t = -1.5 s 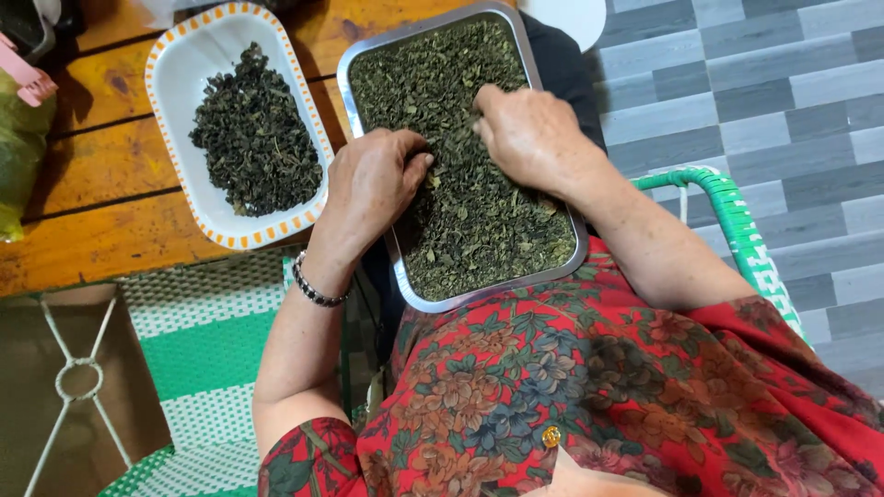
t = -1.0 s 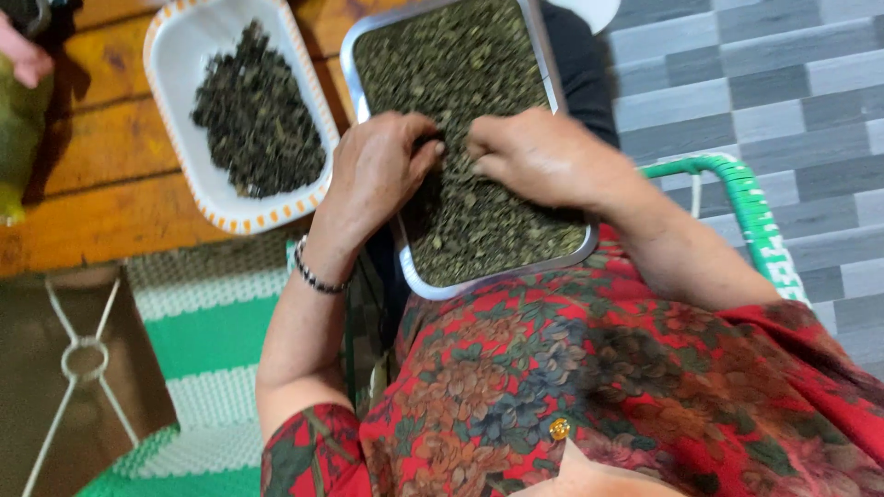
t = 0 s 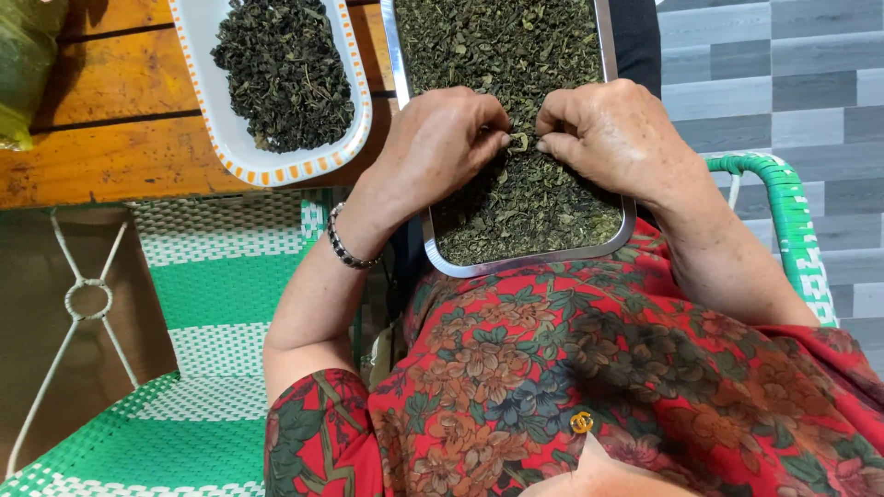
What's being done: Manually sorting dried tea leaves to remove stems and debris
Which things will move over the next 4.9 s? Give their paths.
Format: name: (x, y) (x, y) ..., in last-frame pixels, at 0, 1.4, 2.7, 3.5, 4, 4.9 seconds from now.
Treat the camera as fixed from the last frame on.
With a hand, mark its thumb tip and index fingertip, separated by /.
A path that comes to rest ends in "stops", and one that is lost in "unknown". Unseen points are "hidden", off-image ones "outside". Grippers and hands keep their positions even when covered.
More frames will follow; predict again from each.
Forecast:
left hand: (503, 138)/(502, 128) (471, 159)/(457, 162) (438, 87)/(428, 89) (460, 107)/(442, 111) (465, 114)/(461, 105) (487, 179)/(492, 152)
right hand: (546, 142)/(546, 133) (530, 135)/(516, 133) (547, 103)/(536, 102) (538, 112)/(539, 110) (536, 92)/(554, 112) (546, 185)/(527, 195)

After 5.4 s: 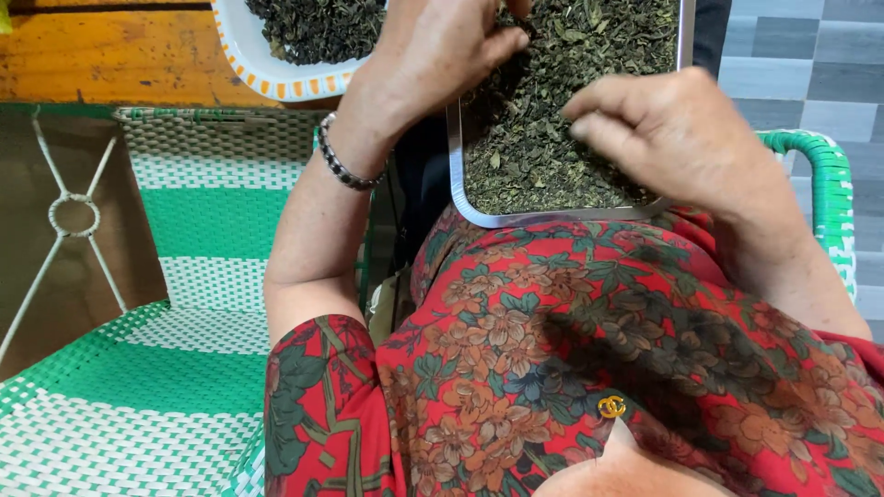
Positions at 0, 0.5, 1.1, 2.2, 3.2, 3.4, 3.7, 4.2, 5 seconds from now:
small handful of dark tea leaves and stems: hidden hidden hidden hidden hidden (650, 75) (664, 93) hidden hidden
right hand: (580, 128)/(567, 116) (536, 155)/(532, 136) (656, 36)/(667, 37) (556, 130)/(560, 125) (638, 43)/(626, 67) (671, 44)/(631, 50) (650, 71)/(641, 51) (596, 99)/(589, 93) (575, 92)/(575, 84)

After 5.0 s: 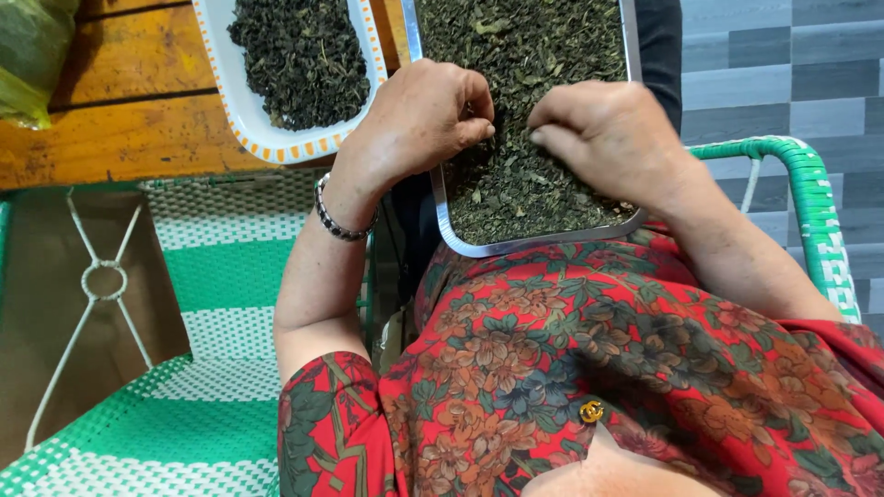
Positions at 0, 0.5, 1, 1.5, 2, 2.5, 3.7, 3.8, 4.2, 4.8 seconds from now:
metal tray of dried tea leaves: (526, 86) (526, 86) (526, 86) (526, 86) (526, 86) (526, 86) (544, 97) (543, 91) (541, 94) (535, 87)
small handful of dark tea leaves and stems: hidden hidden (597, 132) (568, 94) hidden hidden hidden hidden hidden hidden
left hand: (489, 129)/(487, 122) (488, 126)/(486, 118) (492, 116)/(486, 111) (397, 34)/(399, 57) outside (315, 23)/outside (486, 109)/(470, 55) (483, 109)/(469, 59) (501, 127)/(492, 91) (478, 133)/(474, 116)
right hand: (536, 132)/(535, 125) (563, 105)/(570, 107) (572, 114)/(562, 108) (569, 25)/(542, 54) outside (429, 2)/outside (619, 62)/outside (617, 60)/outside (609, 69)/outside (557, 124)/(551, 107)

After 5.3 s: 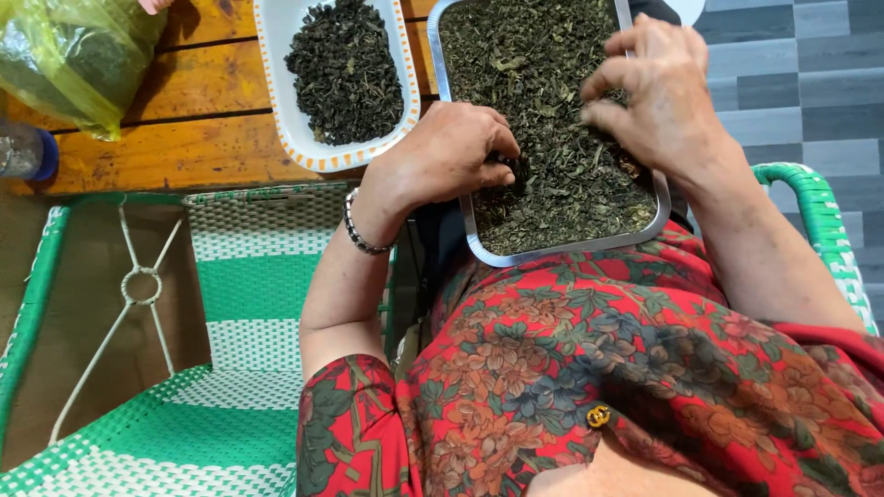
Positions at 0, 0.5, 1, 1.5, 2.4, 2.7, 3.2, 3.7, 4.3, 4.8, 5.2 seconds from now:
left hand: (508, 179)/(513, 160) (502, 128)/(501, 106) (554, 152)/(554, 130) (539, 151)/(529, 137) (520, 118)/(504, 119) (519, 117)/(505, 118) (518, 120)/(506, 123) (510, 106)/(523, 96) (512, 90)/(536, 86) (509, 91)/(523, 76) (511, 98)/(526, 81)
right hand: (582, 116)/(585, 93) (554, 88)/(562, 83) (588, 98)/(592, 94) (642, 93)/(629, 80) (576, 112)/(570, 96) (577, 109)/(579, 107) (578, 102)/(582, 98) (576, 109)/(571, 105) (580, 96)/(591, 112) (587, 144)/(580, 146) (571, 163)/(566, 150)

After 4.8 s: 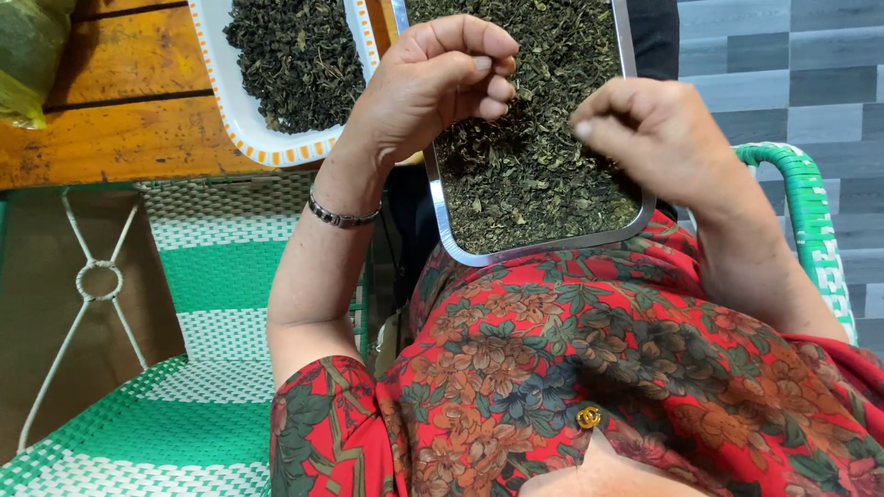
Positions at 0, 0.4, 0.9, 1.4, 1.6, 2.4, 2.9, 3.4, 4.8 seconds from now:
left hand: (492, 70)/(508, 52) (494, 77)/(512, 58) (514, 111)/(533, 107) (513, 104)/(541, 107) (509, 87)/(532, 86) outside (428, 14)/(438, 1) (468, 56)/(477, 47) (463, 92)/(451, 101)
right hand: (580, 128)/(572, 129) (560, 147)/(556, 131) (583, 96)/(594, 109) (597, 83)/(585, 113) (607, 70)/(602, 94) (510, 24)/(508, 39) (513, 77)/(481, 59) (528, 53)/(534, 57) (507, 75)/(506, 64)

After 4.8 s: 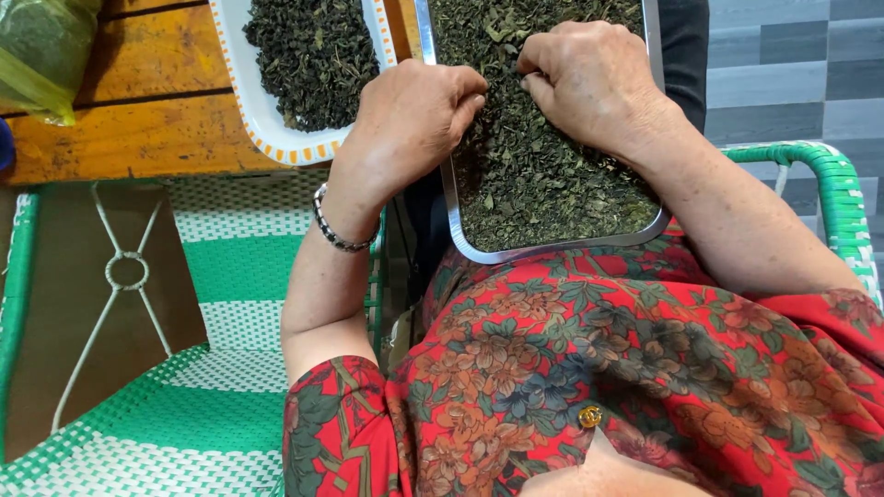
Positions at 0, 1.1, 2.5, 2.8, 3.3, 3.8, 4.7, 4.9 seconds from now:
left hand: (483, 97)/(471, 106) (509, 98)/(503, 94) (475, 21)/(472, 25) (467, 45)/(480, 35) (530, 82)/(527, 77) (527, 83)/(520, 70) (535, 57)/(529, 74) (527, 38)/(543, 67)
right hand: (528, 78)/(527, 66) (535, 100)/(527, 75) (532, 34)/(530, 11) (568, 86)/(555, 104) (587, 77)/(582, 72) (594, 78)/(590, 77) (596, 95)/(592, 94) (595, 100)/(590, 99)

